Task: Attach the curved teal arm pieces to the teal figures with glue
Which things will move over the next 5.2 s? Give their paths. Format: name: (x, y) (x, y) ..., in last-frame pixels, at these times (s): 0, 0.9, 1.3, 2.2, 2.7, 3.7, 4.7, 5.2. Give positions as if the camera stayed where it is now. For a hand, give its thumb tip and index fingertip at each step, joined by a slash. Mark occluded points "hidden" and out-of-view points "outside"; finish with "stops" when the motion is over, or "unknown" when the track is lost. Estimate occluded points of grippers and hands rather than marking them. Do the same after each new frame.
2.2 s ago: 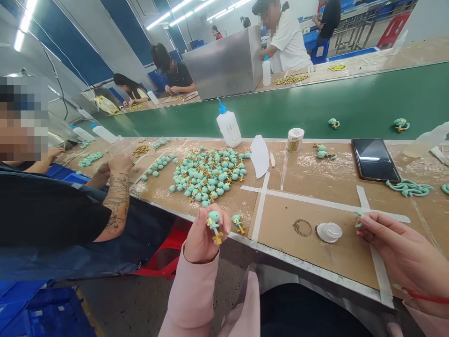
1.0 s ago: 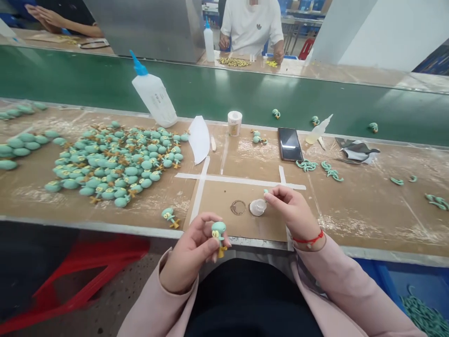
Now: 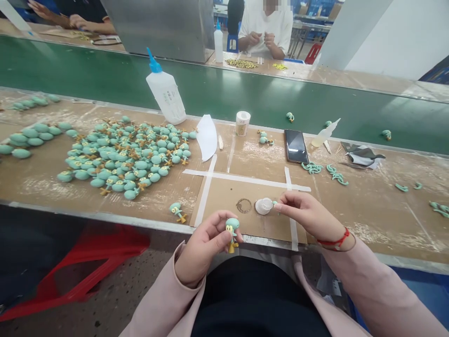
teal figure with yellow legs: (232, 232) (234, 232) (237, 230) (246, 231) (253, 233) (260, 247) stops
curved teal arm piece: (275, 203) (276, 194) (279, 198) (261, 229) (261, 236) (263, 269) (266, 269) (266, 266)
left hand: (233, 230)/(236, 221) (237, 230)/(236, 220) (238, 230)/(237, 218) (252, 236)/(244, 216) (255, 242)/(254, 217) (256, 276)/(257, 235) (261, 276)/(259, 239) (259, 270)/(258, 235)
right hand: (274, 204)/(285, 213) (277, 195)/(280, 203) (280, 201)/(281, 208) (263, 234)/(262, 243) (263, 242)/(263, 253) (266, 275)/(271, 252) (272, 274)/(275, 253) (270, 267)/(272, 250)

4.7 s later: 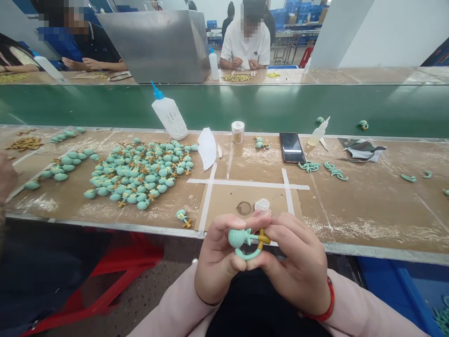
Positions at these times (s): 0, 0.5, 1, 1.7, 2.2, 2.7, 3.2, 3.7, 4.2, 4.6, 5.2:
teal figure with yellow legs: (244, 238) (245, 236) (247, 236) (239, 223) (227, 186) (254, 112) (266, 125) stops
curved teal arm piece: (248, 256) (248, 253) (250, 255) (241, 240) (235, 192) hidden hidden hidden hidden hidden hidden
teal figure with yellow legs: (183, 218) (183, 218) (183, 218) (183, 218) (183, 218) (183, 218) (183, 212) (207, 207) (213, 214) (213, 216) (219, 223)
curved teal arm piece: hidden hidden hidden hidden hidden hidden hidden hidden (313, 178) (306, 186) (287, 187)
left hand: (243, 261)/(241, 231) (243, 257)/(242, 228) (245, 258)/(246, 228) (231, 239)/(237, 212) (217, 192)/(229, 185) (162, 215)/(160, 209) (189, 214)/(185, 204) (214, 211)/(210, 192) (212, 219)/(220, 200) (213, 220)/(222, 199) (220, 227)/(223, 204)
right hand: (250, 257)/(259, 243) (249, 253)/(256, 240) (250, 252)/(257, 241) (255, 234)/(259, 230) (252, 179)/(249, 184) (267, 121)/(272, 120) (306, 145)/(308, 147) (307, 173)/(311, 174) (313, 182)/(310, 180) (305, 188)/(305, 183) (286, 190)/(292, 195)

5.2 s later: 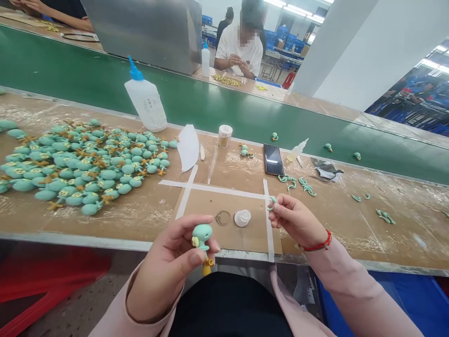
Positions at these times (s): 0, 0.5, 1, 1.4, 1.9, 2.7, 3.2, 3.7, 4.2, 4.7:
teal figure with yellow legs: (203, 243) (191, 245) (192, 244) (196, 241) (196, 240) (212, 236) (222, 242) (226, 240) (231, 245) (232, 248)
curved teal arm piece: (272, 202) (251, 204) (250, 204) (253, 210) (252, 214) (255, 221) (245, 234) (244, 237) (243, 248) (236, 271)
left hand: (204, 250)/(209, 220) (192, 251)/(198, 224) (195, 250)/(200, 224) (197, 246)/(201, 221) (198, 241)/(204, 222) (216, 240)/(213, 222) (233, 250)/(223, 228) (237, 250)/(230, 229) (237, 255)/(238, 231) (233, 272)/(239, 233)
right hand: (272, 205)/(275, 210) (246, 207)/(257, 214) (245, 208)/(256, 215) (252, 213)/(263, 221) (250, 218)/(264, 224) (254, 222)/(254, 226) (245, 237)/(242, 242) (243, 247)/(247, 253) (244, 257)/(245, 267) (236, 265)/(251, 259)

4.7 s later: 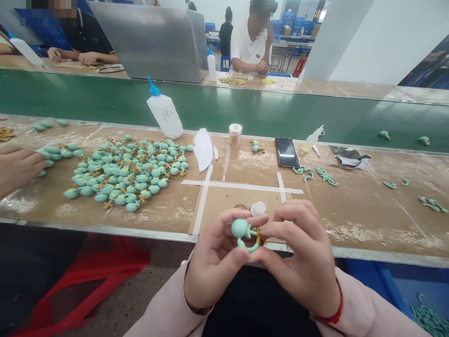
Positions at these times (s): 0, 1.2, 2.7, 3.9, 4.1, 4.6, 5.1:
teal figure with yellow legs: (244, 229) hidden hidden (264, 123) (267, 127) (303, 127) (303, 127)
curved teal arm piece: (249, 248) (251, 262) (260, 255) hidden hidden hidden hidden
teal figure with yellow legs: hidden hidden hidden hidden hidden (183, 165) (175, 183)
left hand: (247, 249)/(249, 216) (242, 268)/(247, 233) (253, 258)/(258, 226) (187, 185)/(191, 188) (170, 183)/(169, 183) (187, 168)/(184, 169) (180, 178)/(183, 174)
right hand: (249, 245)/(262, 239) (249, 258)/(264, 255) (264, 254)/(265, 242) (265, 130)/(269, 128) (266, 128)/(270, 129) (306, 162)/(308, 167) (294, 174)/(293, 175)

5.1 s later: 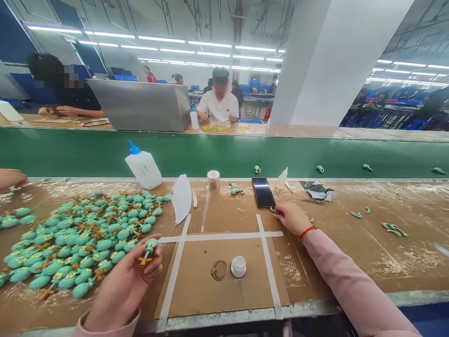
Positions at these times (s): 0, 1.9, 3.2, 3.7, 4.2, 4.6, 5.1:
teal figure with yellow legs: (149, 250) (198, 266) (195, 294) (201, 290) stops
curved teal arm piece: (272, 209) (267, 221) (247, 251) (245, 252) (249, 254) (250, 253) (253, 263)
left hand: (155, 243)/(160, 236) (197, 260)/(203, 253) (197, 298)/(201, 275) (204, 294)/(208, 268) (204, 295)/(209, 267) (205, 294)/(209, 269) (205, 293)/(208, 271)
right hand: (277, 215)/(276, 217) (260, 221)/(266, 225) (241, 253)/(254, 259) (240, 254)/(254, 261) (247, 256)/(257, 263) (247, 258)/(254, 262) (255, 267)/(261, 272)

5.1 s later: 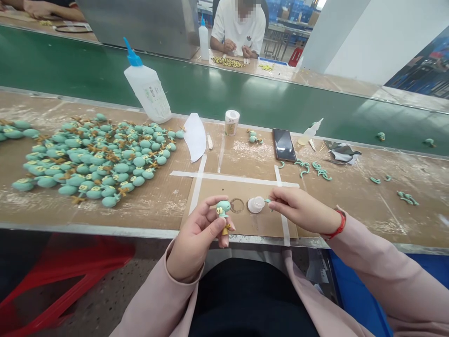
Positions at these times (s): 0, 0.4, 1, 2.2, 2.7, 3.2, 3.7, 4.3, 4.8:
teal figure with yellow legs: (224, 213) (224, 214) (223, 214) (232, 218) (238, 220) (245, 224) (234, 225) (240, 248) (238, 245)
curved teal arm piece: (267, 201) (267, 202) (266, 203) (252, 217) (254, 222) (257, 231) (239, 242) (245, 274) (243, 271)
left hand: (227, 216)/(227, 201) (225, 216)/(227, 199) (223, 216)/(225, 199) (237, 226)/(234, 201) (245, 228)/(240, 204) (248, 234)/(249, 205) (235, 240)/(238, 210) (239, 275)/(244, 244) (239, 271)/(241, 241)
right hand: (270, 204)/(274, 209) (271, 205)/(278, 210) (269, 206)/(277, 211) (252, 216)/(250, 223) (255, 229)/(255, 235) (260, 239)/(262, 249) (242, 240)/(261, 232) (250, 281)/(253, 260) (242, 273)/(259, 263)

